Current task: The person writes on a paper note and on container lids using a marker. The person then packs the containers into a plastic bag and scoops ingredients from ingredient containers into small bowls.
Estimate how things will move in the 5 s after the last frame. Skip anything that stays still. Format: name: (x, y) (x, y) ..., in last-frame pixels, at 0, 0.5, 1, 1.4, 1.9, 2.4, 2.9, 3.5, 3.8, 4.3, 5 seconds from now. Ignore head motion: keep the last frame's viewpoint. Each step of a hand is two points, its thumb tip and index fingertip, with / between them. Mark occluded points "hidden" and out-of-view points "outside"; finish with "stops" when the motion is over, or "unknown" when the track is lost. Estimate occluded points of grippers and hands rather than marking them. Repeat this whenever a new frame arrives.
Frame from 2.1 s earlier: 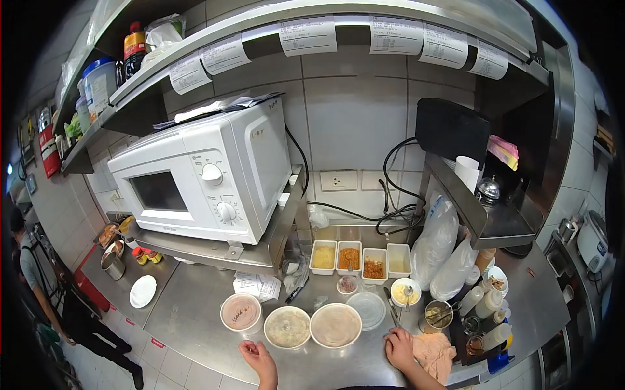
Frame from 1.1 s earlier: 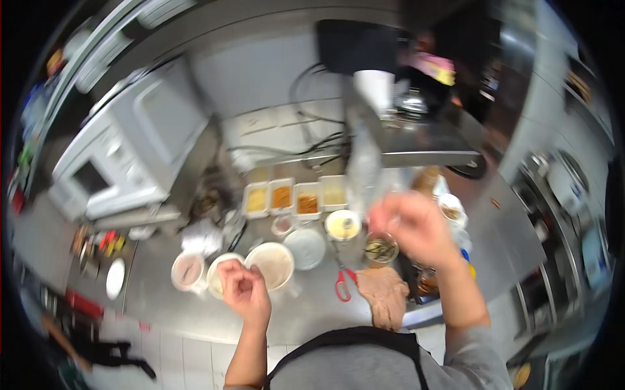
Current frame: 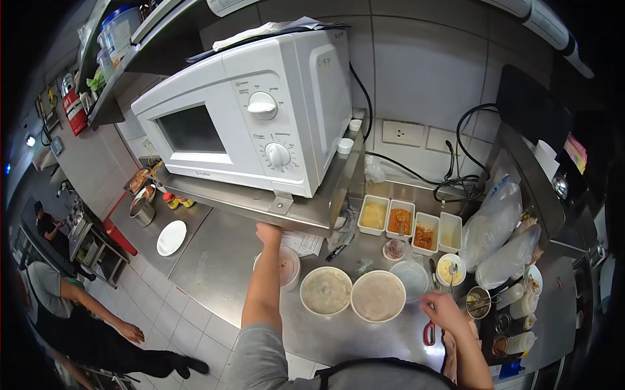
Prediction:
black marker: (336, 252) (332, 255) (342, 235) (403, 296) (425, 353) (441, 340) (390, 346) (377, 342) (378, 342) (383, 339) (387, 336)
left hand: (280, 219)/(270, 215) (280, 216)/(272, 212) (279, 216)/(273, 208) (292, 319)/(287, 316) (406, 370)/(401, 358) (370, 381)/(363, 382) (375, 370)/(362, 364) stops
right hand: (423, 307)/(422, 302) (340, 254)/(331, 248) (344, 242)/(341, 234) (396, 296)/(398, 295) (415, 348)/(410, 359) (443, 331)/(437, 337) (378, 349)/(375, 345) (361, 343)/(370, 346) (363, 342)/(371, 346) (366, 338)/(374, 343) (372, 336)/(380, 340)

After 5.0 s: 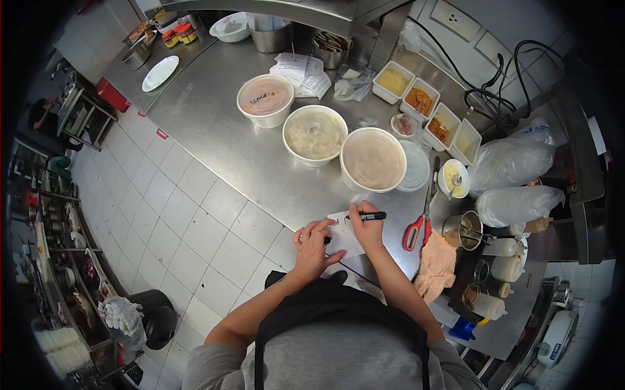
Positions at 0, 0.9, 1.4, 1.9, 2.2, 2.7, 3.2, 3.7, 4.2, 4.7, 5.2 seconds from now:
black marker: (368, 216) (373, 214) (373, 215) (374, 214) (380, 211) (359, 235) (361, 236) (365, 232) (422, 224) (423, 206) (520, 325)
slim silver knife: hidden hidden hidden hidden hidden hidden hidden hidden (501, 214) (501, 214) (559, 297)
left hand: (340, 253)/(329, 235) (342, 253)/(339, 234) (342, 253)/(339, 232) (342, 253)/(339, 233) (342, 253)/(339, 232) (342, 254)/(339, 229) (341, 255)/(336, 228) (341, 254)/(336, 228) (339, 257)/(342, 227) (341, 258)/(340, 232) (337, 259)/(343, 224)
right hand: (351, 208)/(359, 218) (358, 207)/(365, 217) (358, 207)/(366, 216) (360, 207)/(369, 217) (363, 206)/(372, 217) (343, 227)/(348, 234) (343, 230)/(350, 238) (346, 229)/(352, 239) (417, 208)/(425, 192) (424, 209)/(425, 202) (515, 309)/(522, 317)

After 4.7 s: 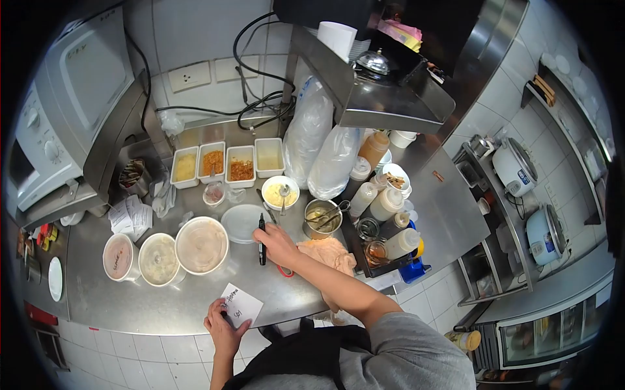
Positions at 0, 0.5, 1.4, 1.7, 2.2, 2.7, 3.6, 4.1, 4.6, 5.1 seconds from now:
black marker: (262, 242) (432, 237) (251, 289) (260, 285) (241, 287) (239, 289) (241, 288) (237, 290) (244, 273) (231, 295)
slim silver knife: (267, 208) (386, 211) hidden hidden hidden hidden hidden hidden hidden hidden
right hand: (266, 242)/(259, 239) (392, 242)/(409, 239) (236, 295)/(226, 293) (244, 286)/(238, 290) (237, 296)/(243, 297) (236, 294)/(245, 295) (236, 293)/(245, 294) (233, 296)/(242, 297) (237, 276)/(238, 278) (233, 281)/(227, 295)

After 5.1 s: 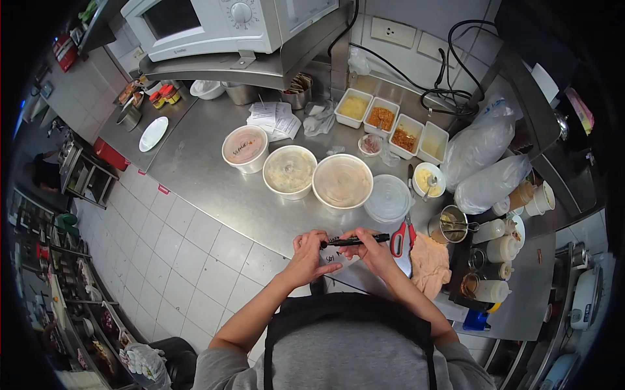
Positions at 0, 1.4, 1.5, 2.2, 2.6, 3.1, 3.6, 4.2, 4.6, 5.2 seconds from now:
black marker: (356, 241) hidden hidden hidden (371, 189) stops
white paper note: (334, 257) (329, 238) (326, 235) (447, 250) (544, 253) (528, 240) (524, 239) (558, 115) outside hidden
left hand: (338, 267)/(328, 240) (315, 238)/(308, 221) (309, 234)/(300, 212) (431, 262)/(441, 236) (520, 277)/(530, 261) (523, 254)/(528, 228) (518, 244)/(524, 233) (548, 89)/(564, 68) outside unknown
right hand: (360, 229)/(343, 237) (370, 216)/(368, 202) (350, 229)/(345, 215) (461, 267)/(462, 249) (544, 266)/(550, 253) (537, 246)/(539, 242) (528, 266)/(532, 262) unknown

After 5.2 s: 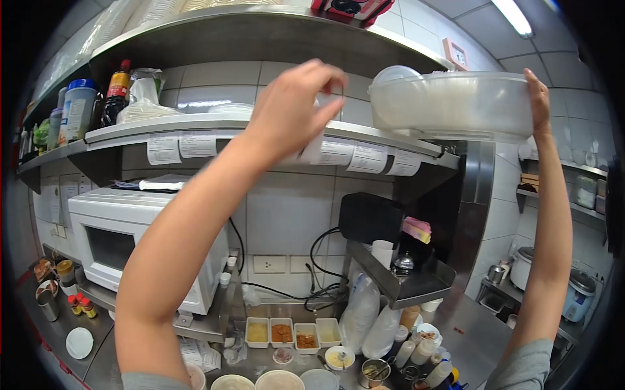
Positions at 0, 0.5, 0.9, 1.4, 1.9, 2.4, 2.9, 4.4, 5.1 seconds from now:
white paper note: (308, 149) (373, 84) (320, 68) (351, 192) (473, 248) (454, 294) (424, 346) (365, 88) (351, 375)
large translucent plastic bin: (451, 105) (488, 105) (456, 92) (419, 106) (389, 119) (389, 119) (389, 119) (389, 119) hidden
clear round plastic lid: (318, 381) (318, 381) (318, 381) (318, 381) (318, 381) (318, 381) (318, 381) hidden (373, 379)
clear round plastic lid: (398, 83) (429, 66) (336, 12) (413, 144) (494, 230) (446, 286) (464, 276) (323, 376) (392, 368)
clear round plastic lid: hidden hidden hidden hidden hidden hidden hidden (388, 79) (393, 367)
left hand: (343, 99)/(336, 86) (408, 50)/(403, 47) (301, 22)/(296, 28) (366, 127)/(359, 129) (484, 221)/(480, 210) (460, 277)/(456, 262) (414, 331)/(412, 333) (390, 76)/(381, 69) (380, 359)/(375, 352)
right hand: (523, 72)/(517, 80) (572, 82)/(564, 62) (537, 53)/(531, 67) (434, 96)/(416, 72) (510, 227)/(510, 208) (452, 288)/(454, 285) (466, 282)/(464, 279) (338, 379)/(336, 378) (407, 358)/(405, 354)

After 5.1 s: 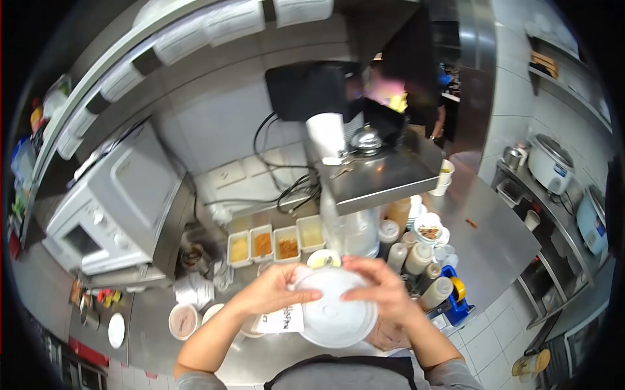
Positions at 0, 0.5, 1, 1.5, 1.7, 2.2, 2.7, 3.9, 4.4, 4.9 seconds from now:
white paper note: (280, 316) (278, 336) (279, 354) (278, 334) (280, 319) (282, 359) (282, 359) (226, 311) (289, 326) (376, 333)
clear round plastic lid: (336, 308) (323, 320) (328, 349) (321, 328) (317, 314) (304, 299) stops
clear round plastic lid: (336, 308) (309, 322) (309, 346) (300, 335) (321, 338) (317, 344) (315, 345) (320, 336) (324, 300) (463, 170)
clear round plastic lid: (336, 308) (309, 322) (309, 346) (300, 335) (321, 338) (317, 344) (315, 345) (248, 279) (323, 300) (341, 309)
left hand: (318, 295)/(319, 280) (311, 311)/(307, 303) (304, 325)/(308, 327) (295, 311)/(295, 315) (296, 293)/(292, 294) (319, 328)/(320, 333) (318, 326)/(316, 339) (214, 279)/(218, 280) (277, 287)/(282, 292) (364, 301)/(369, 315)
right hand: (356, 298)/(348, 294) (314, 303)/(305, 287) (309, 326)/(305, 320) (310, 329)/(309, 327) (337, 314)/(337, 317) (324, 319)/(316, 311) (327, 325)/(314, 315) (326, 312)/(328, 308) (369, 289)/(360, 259) (474, 182)/(471, 173)

